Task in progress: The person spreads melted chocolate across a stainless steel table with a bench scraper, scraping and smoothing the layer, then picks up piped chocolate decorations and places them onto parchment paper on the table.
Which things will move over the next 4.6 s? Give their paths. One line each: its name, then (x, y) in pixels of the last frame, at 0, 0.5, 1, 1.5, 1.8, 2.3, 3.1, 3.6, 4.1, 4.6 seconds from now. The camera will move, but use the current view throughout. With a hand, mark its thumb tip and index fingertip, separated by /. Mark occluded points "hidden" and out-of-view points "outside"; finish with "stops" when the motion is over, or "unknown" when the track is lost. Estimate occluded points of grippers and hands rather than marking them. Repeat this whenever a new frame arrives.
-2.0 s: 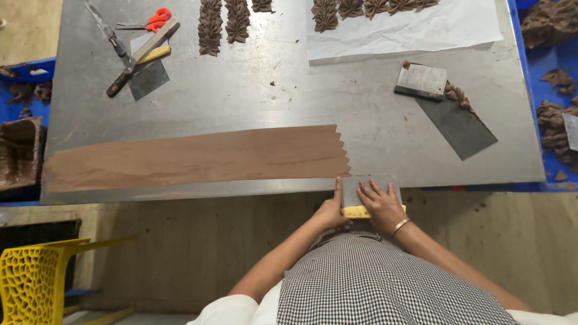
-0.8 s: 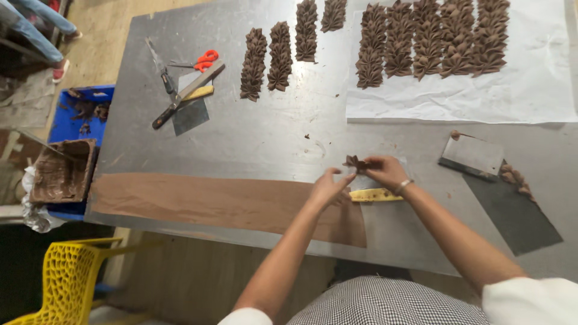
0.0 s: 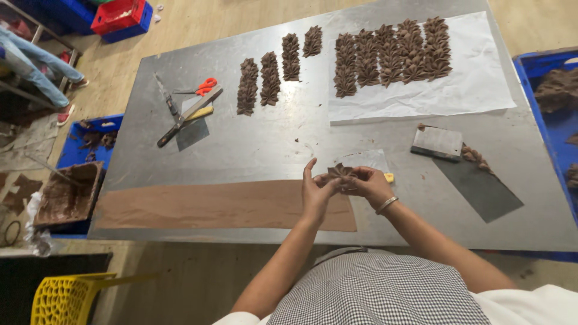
yellow-handled bench scraper: (365, 169) (365, 169) (365, 169) (365, 169) (365, 169) (365, 169) (358, 144) stops
black-handled bench scraper: (437, 144) (437, 144) (437, 144) (437, 144) (437, 144) (437, 144) (435, 145) (399, 208) (402, 203) (402, 203)
dark metal sheet with chocolate scraps: (478, 184) (478, 184) (478, 184) (478, 184) (478, 184) (478, 184) (478, 184) (478, 184) (487, 172) (429, 179)
chocolate flower decoration: (340, 172) (362, 151) (391, 92) (391, 80) stops
left hand: (338, 180)/(317, 160) (353, 172)/(331, 142) (337, 210)/(324, 187) (341, 210)/(333, 187) (337, 216)/(330, 194) (332, 219)/(325, 196) (345, 167)/(357, 147) (297, 234)/(298, 212) (285, 239)/(284, 219) (281, 240)/(283, 220)
right hand: (349, 177)/(347, 175) (358, 171)/(356, 166) (385, 110)/(390, 106) (390, 95)/(397, 83) (392, 82)/(392, 71) (392, 79)/(390, 76) (431, 162)/(427, 156) (405, 223)/(409, 212) (492, 180)/(490, 167) (442, 187)/(446, 183)

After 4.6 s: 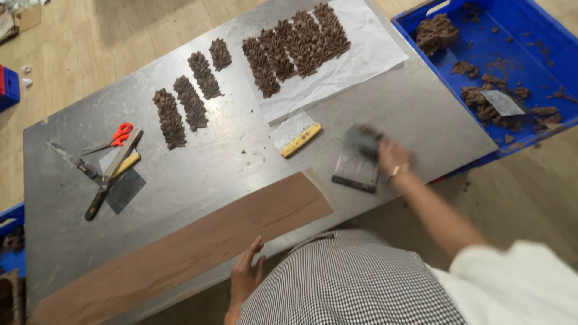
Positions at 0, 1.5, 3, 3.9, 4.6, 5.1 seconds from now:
yellow-handled bench scraper: (295, 135) (295, 135) (295, 135) (296, 134) (358, 229) (360, 222)
black-handled bench scraper: (356, 172) (351, 226) (329, 184) (383, 140) stops
dark metal sheet with chocolate scraps: (368, 144) (407, 132) stops
left hand: (262, 257)/(257, 236) (329, 234)/(332, 217) (305, 196)/(308, 181) (270, 251)/(252, 234) (354, 261)/(322, 220) (356, 255)/(322, 218)
right hand: (381, 148)/(382, 144) (341, 230)/(336, 215) (316, 191)/(308, 177) (297, 147)/(287, 143) (368, 247)/(348, 228) (366, 238)/(345, 219)

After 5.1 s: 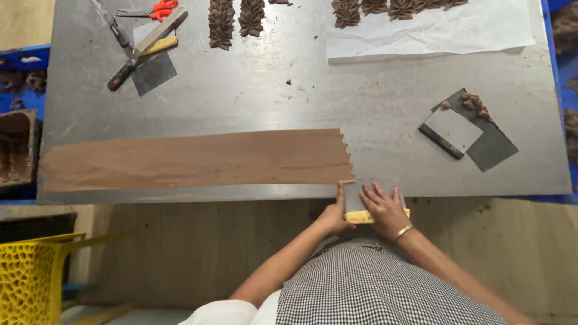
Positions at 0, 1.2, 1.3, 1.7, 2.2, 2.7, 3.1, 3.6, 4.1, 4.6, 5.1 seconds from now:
yellow-handled bench scraper: (375, 200) (342, 117) (342, 117) (342, 117) (342, 117) (342, 117) (343, 112) (307, 82) stops
black-handled bench scraper: (451, 132) (451, 132) (451, 132) (451, 132) (451, 132) (451, 132) (451, 132) (446, 130) (393, 162) stops
dark metal sheet with chocolate scraps: (476, 132) (476, 132) (476, 132) (476, 132) (476, 132) (476, 132) (476, 132) (476, 132) (476, 132) (470, 121) (473, 110)
chocolate flower decoration: hidden (313, 109) (325, 108) (333, 114) (344, 111) (368, 22) (375, 11) stops
left hand: (354, 227)/(336, 180) (313, 104)/(294, 101) (311, 104)/(293, 96) (324, 120)/(304, 100) (317, 98)/(314, 94) (294, 163)/(285, 151) (331, 152)/(349, 128) (294, 120)/(300, 94) (265, 181)/(266, 159) (257, 195)/(259, 176) (264, 201)/(267, 181)
right hand: (372, 217)/(360, 192) (325, 118)/(322, 109) (327, 117)/(323, 104) (340, 118)/(336, 112) (346, 120)/(344, 111) (357, 30)/(362, 23) (409, 24)/(425, 1) (429, 160)/(426, 141) (456, 155)/(461, 139) (469, 145)/(474, 136) (479, 127)/(478, 120)

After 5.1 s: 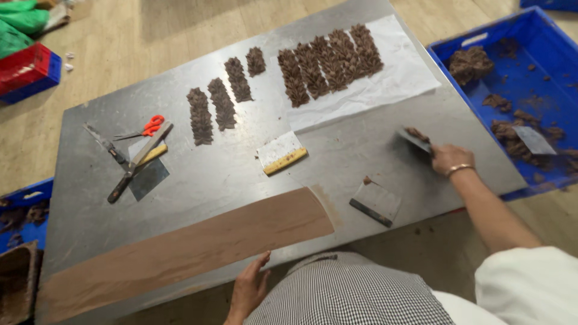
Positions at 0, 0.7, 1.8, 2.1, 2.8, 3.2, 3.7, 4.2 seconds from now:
black-handled bench scraper: (376, 202) (376, 202) (351, 247) (353, 241) (346, 223) (340, 209) (330, 204) (405, 164)
dark metal sheet with chocolate scraps: (422, 144) (421, 161) stops
left hand: (268, 272)/(267, 251) (266, 268)/(259, 245) (329, 256)/(331, 239) (329, 248)/(331, 234) (322, 228)/(327, 213) (318, 221)/(320, 208) (309, 210)/(312, 197) (257, 271)/(245, 250)
right hand: (435, 155)/(432, 149) (373, 189)/(384, 170) (345, 256)/(339, 238) (346, 249)/(340, 232) (337, 228)/(331, 213) (331, 229)/(322, 203) (320, 208)/(309, 192) (368, 175)/(360, 153)

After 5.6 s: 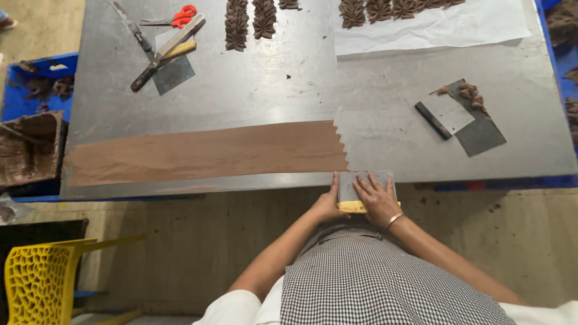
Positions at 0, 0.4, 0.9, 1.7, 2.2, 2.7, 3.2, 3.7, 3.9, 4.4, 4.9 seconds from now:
yellow-handled bench scraper: (367, 192) (369, 185) (332, 125) (333, 109) (333, 109) (333, 109) (333, 109) (328, 102) (301, 74) (295, 72) (295, 72)
black-handled bench scraper: (444, 115) (444, 115) (444, 115) (444, 115) (444, 115) (444, 115) (444, 115) (444, 115) (444, 115) (378, 150) (383, 149)
chocolate flower decoration: hidden (340, 168) (307, 109) (327, 116) (334, 126) (367, 89) (426, 20) (432, 4) stops
left hand: (347, 218)/(331, 171) (350, 212)/(329, 171) (318, 139)/(314, 130) (313, 116)/(300, 105) (328, 136)/(305, 115) (323, 128)/(302, 100) (300, 165)/(289, 144) (316, 135)/(328, 116) (300, 100)/(302, 77) (291, 163)/(292, 137) (274, 178)/(272, 156)
right hand: (369, 211)/(355, 182) (367, 198)/(354, 175) (328, 141)/(318, 110) (335, 132)/(329, 124) (339, 138)/(335, 134) (356, 105)/(355, 98) (411, 41)/(417, 40) (453, 40)/(469, 32) (445, 97)/(445, 92) (377, 171)/(375, 157) (466, 135)/(475, 122)

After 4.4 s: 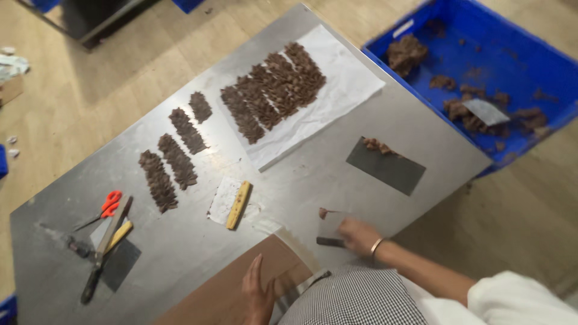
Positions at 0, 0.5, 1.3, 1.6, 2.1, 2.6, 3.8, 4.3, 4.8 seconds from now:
black-handled bench scraper: (337, 229) (341, 225) (341, 225) (343, 239) (344, 278) (338, 279) (312, 243) (303, 240) (338, 181)
dark metal sheet with chocolate scraps: (386, 166) (388, 156) (362, 164) (362, 173) stops
left hand: (273, 279)/(259, 256) (264, 308)/(250, 288) (250, 322)/(237, 300) (248, 322)/(241, 324) (327, 291)/(324, 267) (317, 283)/(319, 266) (294, 260)/(294, 245) (284, 246)/(286, 233) outside
right hand: (351, 238)/(341, 226) (398, 165)/(398, 151) (356, 168)/(359, 157) (342, 266)/(329, 242) (336, 287)/(331, 263) (332, 279)/(324, 262) (302, 250)/(295, 237) (293, 244)/(282, 233) (294, 199)/(276, 188)

